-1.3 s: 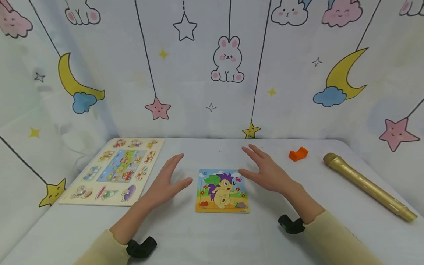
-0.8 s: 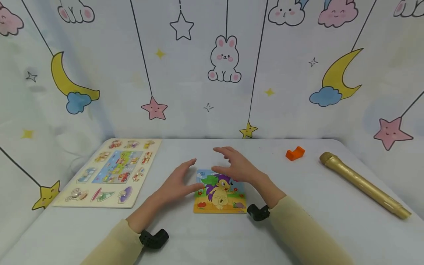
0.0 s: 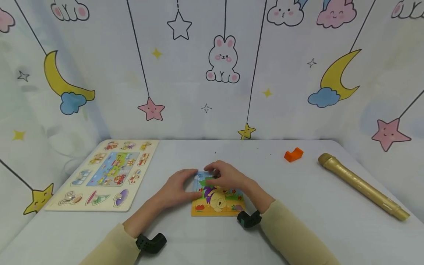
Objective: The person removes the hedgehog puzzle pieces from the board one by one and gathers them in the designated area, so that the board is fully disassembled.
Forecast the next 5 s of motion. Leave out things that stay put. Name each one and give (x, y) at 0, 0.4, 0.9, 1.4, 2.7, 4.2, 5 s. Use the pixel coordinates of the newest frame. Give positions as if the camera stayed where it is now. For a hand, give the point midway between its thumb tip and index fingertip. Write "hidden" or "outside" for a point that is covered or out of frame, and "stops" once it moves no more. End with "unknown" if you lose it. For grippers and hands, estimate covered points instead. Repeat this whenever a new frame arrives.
puzzle corner piece with blue sky and green leaf: (203, 179) (204, 178) (204, 179) (204, 179) (204, 178) (252, 174) (252, 177)
right hand: (206, 177) (204, 180) (203, 181) (204, 181) (203, 179) (250, 170) (251, 177)

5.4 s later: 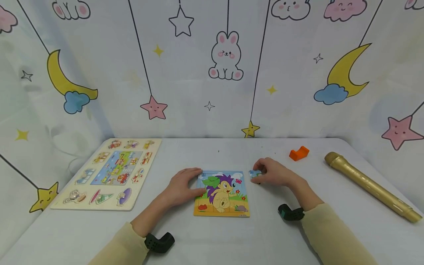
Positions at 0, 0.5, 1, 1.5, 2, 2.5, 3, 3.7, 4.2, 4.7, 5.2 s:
right hand: (255, 176) (254, 176) (253, 175) (241, 168) (222, 181) (221, 183) (220, 180) (222, 176) (222, 175) (220, 181) (221, 181)

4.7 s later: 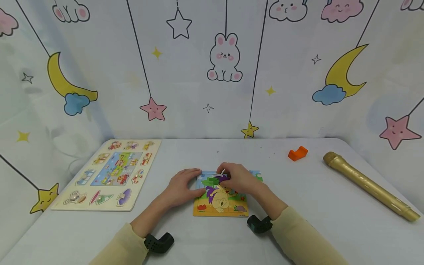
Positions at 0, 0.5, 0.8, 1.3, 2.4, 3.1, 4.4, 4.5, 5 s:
puzzle edge piece with leaf and purple spikes: (220, 177) (220, 178) (221, 177) (234, 167) (270, 176) stops
right hand: (219, 181) (220, 181) (220, 179) (234, 167) (272, 175) (273, 175) (273, 175) (273, 174) (266, 172)

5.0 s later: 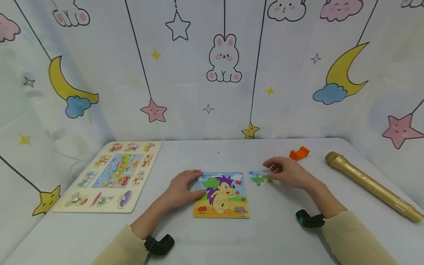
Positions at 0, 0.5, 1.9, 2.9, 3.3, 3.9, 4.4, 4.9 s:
puzzle corner piece with cloud and pink butterfly: (235, 180) (235, 180) (235, 177) (240, 170) (271, 164) (287, 176) stops
right hand: (266, 172) (238, 174) (231, 182) (239, 170) (269, 163) (288, 170) (289, 174) (289, 176)

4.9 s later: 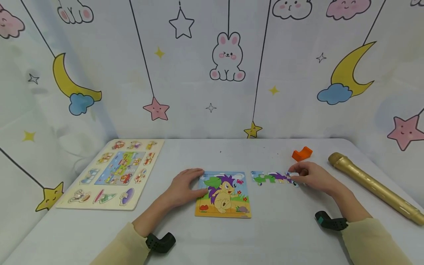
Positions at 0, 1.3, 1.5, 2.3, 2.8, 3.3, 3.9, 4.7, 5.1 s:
right hand: (292, 176) (284, 167) (271, 165) (215, 180) (213, 187) (210, 193) (211, 191) (211, 187) (212, 186)

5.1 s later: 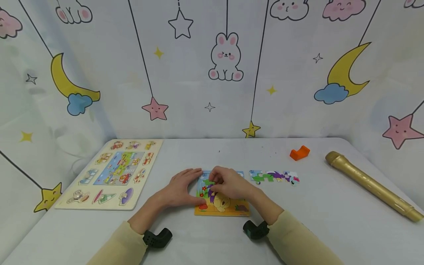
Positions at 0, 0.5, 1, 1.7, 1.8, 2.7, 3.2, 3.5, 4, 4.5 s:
puzzle edge piece with red flowers and purple spikes: (206, 191) (206, 190) (207, 187) (243, 181) (248, 183) (260, 189) stops
right hand: (211, 186) (211, 186) (212, 181) (246, 176) (251, 179) (263, 186) (264, 186) (265, 184) (261, 180) (233, 178)

